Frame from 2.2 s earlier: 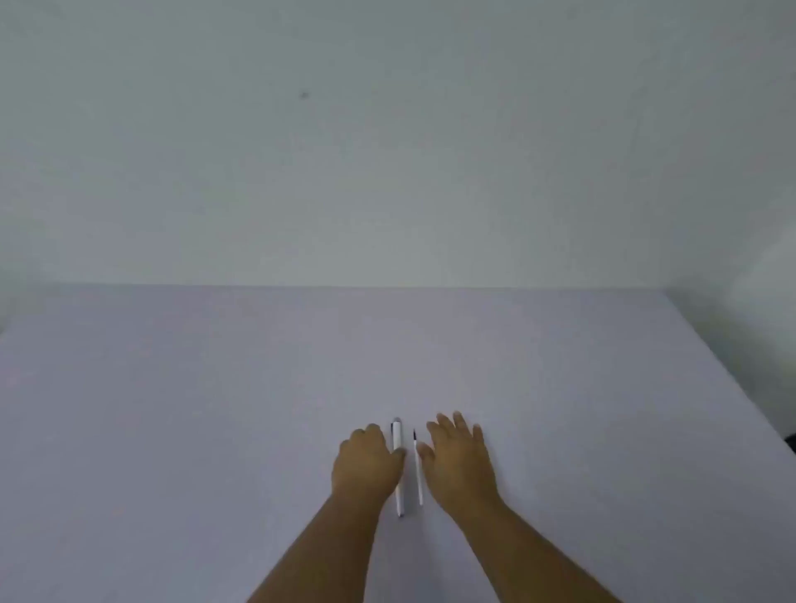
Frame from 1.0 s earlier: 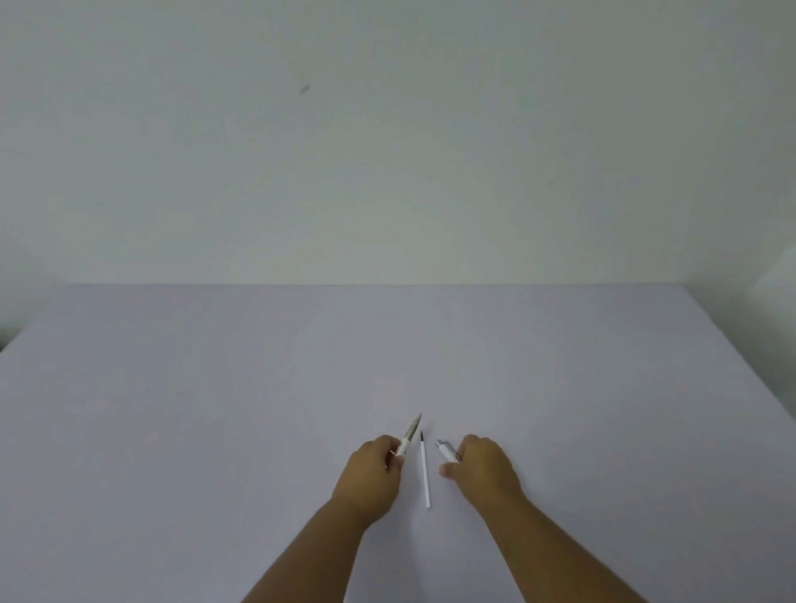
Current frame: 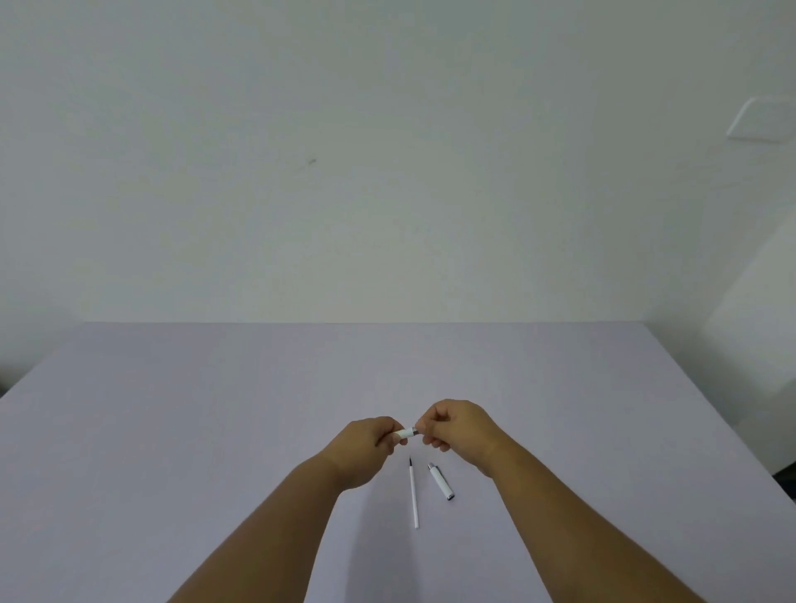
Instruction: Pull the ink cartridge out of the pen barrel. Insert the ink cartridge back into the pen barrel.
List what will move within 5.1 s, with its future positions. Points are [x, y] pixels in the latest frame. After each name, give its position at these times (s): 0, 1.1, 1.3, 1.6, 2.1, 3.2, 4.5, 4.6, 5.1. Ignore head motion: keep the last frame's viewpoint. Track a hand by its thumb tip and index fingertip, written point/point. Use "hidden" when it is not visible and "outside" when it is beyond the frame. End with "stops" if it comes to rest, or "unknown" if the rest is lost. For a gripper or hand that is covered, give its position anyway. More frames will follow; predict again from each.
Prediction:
white pen barrel: [400, 435] [404, 424] [406, 421] [406, 422] [399, 421] [388, 452] [388, 454] [387, 451] [379, 457]
white ink cartridge: [413, 494] [413, 494] [413, 494] [413, 494] [413, 494] [413, 494] [413, 494] [413, 494] [404, 467]
silver metal pen tip section: [418, 431] [422, 423] [424, 420] [423, 420] [429, 417] [445, 465] [447, 471] stops
clear cartridge with black ink: hidden hidden hidden hidden hidden [411, 437] [468, 465] stops
left hand: [392, 428]/[402, 439] [395, 415]/[404, 422] [397, 413]/[405, 421] [396, 413]/[404, 420] [392, 415]/[400, 420] [384, 452]/[402, 445] [388, 454]/[394, 454] [384, 450]/[390, 451] [378, 456]/[382, 455]
right hand: [419, 425]/[418, 430] [421, 415]/[421, 421] [419, 411]/[421, 420] [421, 409]/[423, 420] [426, 423]/[423, 409] [449, 473]/[449, 469] [465, 449]/[469, 458] [451, 444]/[454, 449] [413, 477]/[412, 485]

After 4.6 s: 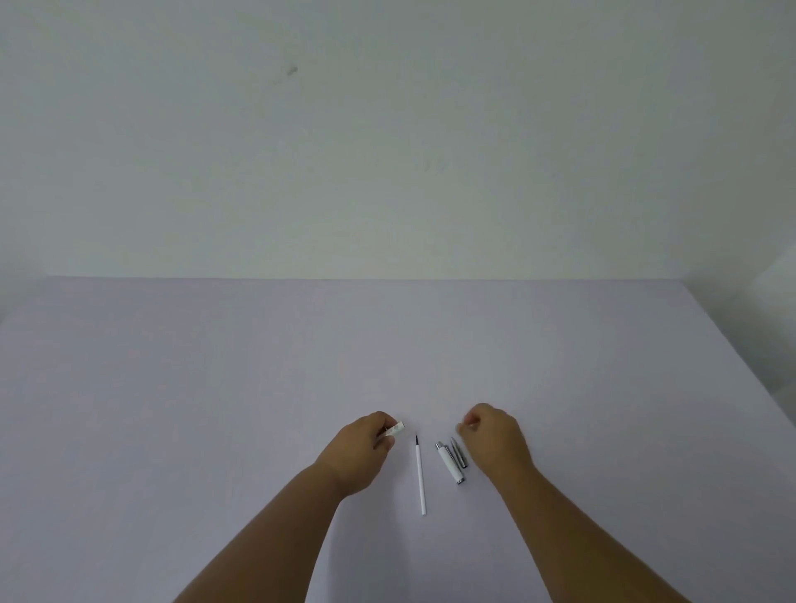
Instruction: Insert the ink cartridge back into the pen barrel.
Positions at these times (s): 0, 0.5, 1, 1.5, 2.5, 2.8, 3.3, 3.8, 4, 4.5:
white pen barrel: [391, 431] [382, 438] [404, 437] [406, 435] [407, 434] [405, 439] [411, 441] [415, 434] stops
white ink cartridge: [420, 476] [410, 449] [445, 410] [431, 418] [428, 419] [424, 426] hidden hidden hidden hidden
silver metal pen tip section: [459, 454] [459, 454] [459, 454] [459, 454] [447, 403] [442, 413] [432, 434] [438, 429] stops
left hand: [388, 430]/[395, 430] [380, 437]/[385, 435] [402, 438]/[408, 438] [407, 434]/[414, 435] [407, 434]/[413, 434] [405, 439]/[411, 439] [409, 440]/[415, 440] [412, 434]/[418, 433] stops
right hand: [463, 423]/[466, 427] [420, 459]/[419, 468] [455, 402]/[447, 410] [476, 432]/[469, 445] [451, 404]/[445, 410] [444, 414]/[437, 406] [431, 416]/[435, 435] [437, 414]/[435, 418] [437, 408]/[437, 424] [441, 410]/[441, 436]

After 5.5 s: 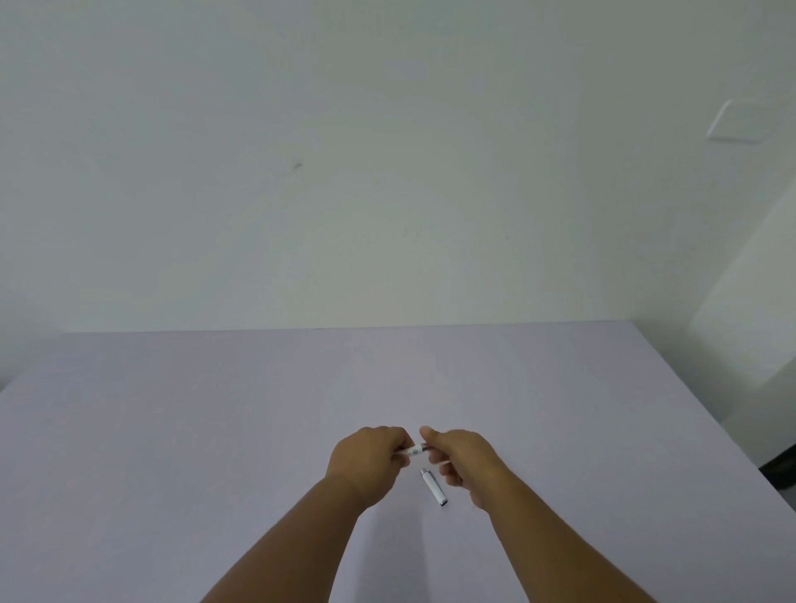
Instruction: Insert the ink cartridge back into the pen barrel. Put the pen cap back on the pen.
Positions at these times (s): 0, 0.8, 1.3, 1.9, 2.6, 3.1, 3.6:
white pen barrel: [408, 451] [407, 452] [390, 457] [392, 483] [402, 483] [402, 491] [406, 490]
white pen cap with clip: [434, 487] [434, 487] [434, 487] [427, 457] [418, 428] [413, 438] [407, 457]
silver metal pen tip section: [427, 446] [422, 448] [408, 438] [402, 438] hidden hidden hidden
left hand: [404, 445]/[409, 445] [402, 448]/[408, 447] [392, 461]/[392, 458] [403, 474]/[394, 469] [413, 474]/[404, 468] [412, 479]/[405, 475] [415, 492]/[403, 486]
right hand: [423, 431]/[425, 449] [427, 451]/[421, 449] [436, 439]/[440, 456] [428, 444]/[429, 464] [420, 424]/[412, 431] [421, 430]/[416, 440] [464, 478]/[461, 478]

